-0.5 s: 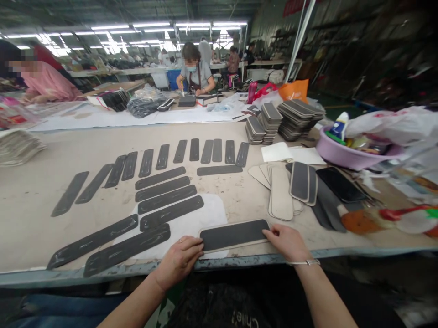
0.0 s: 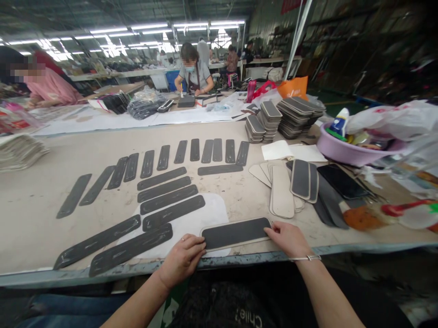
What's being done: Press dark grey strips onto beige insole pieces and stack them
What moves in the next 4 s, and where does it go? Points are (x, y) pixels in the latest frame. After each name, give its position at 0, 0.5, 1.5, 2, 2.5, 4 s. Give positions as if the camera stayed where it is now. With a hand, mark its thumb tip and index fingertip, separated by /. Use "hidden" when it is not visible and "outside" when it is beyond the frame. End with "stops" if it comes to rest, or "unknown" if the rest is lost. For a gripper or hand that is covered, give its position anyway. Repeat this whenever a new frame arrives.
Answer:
beige insole with dark grey strip: (237, 233) (236, 233) (238, 234) (237, 236) (241, 234) (317, 166)
left hand: (202, 251)/(209, 247) (202, 251)/(209, 247) (203, 251)/(210, 247) (204, 249)/(209, 237) (234, 265)/(228, 232) (313, 159)/(297, 167)
right hand: (267, 228)/(275, 237) (268, 228)/(274, 237) (233, 251)/(238, 224) (259, 247)/(262, 223) (263, 251)/(258, 232) unknown

